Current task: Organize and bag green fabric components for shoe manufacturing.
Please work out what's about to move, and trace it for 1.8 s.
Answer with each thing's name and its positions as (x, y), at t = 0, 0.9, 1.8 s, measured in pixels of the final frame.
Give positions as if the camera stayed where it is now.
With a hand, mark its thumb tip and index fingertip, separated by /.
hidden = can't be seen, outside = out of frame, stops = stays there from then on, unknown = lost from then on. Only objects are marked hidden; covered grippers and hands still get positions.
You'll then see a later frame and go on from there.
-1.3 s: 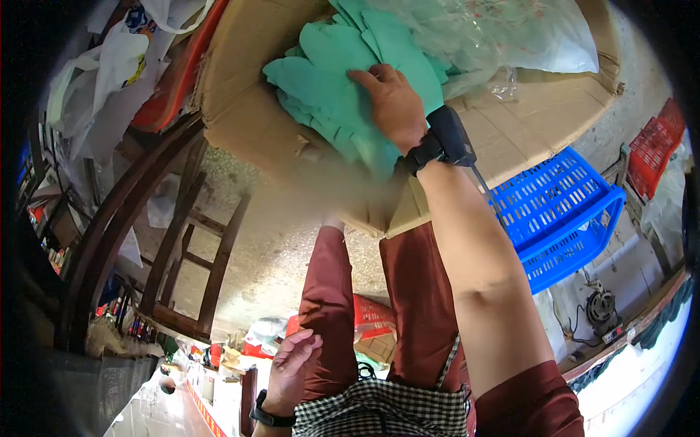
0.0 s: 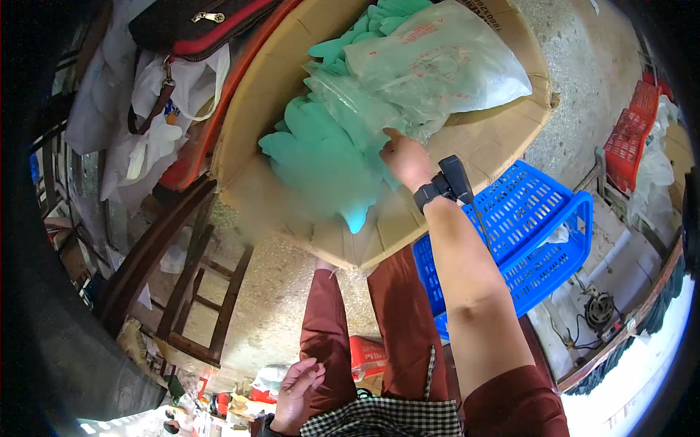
translucent plastic bag with red print: (429, 71) (405, 84) (417, 83)
right hand: (386, 148)/(385, 132) (414, 134)/(397, 108) (430, 134)/(417, 110)

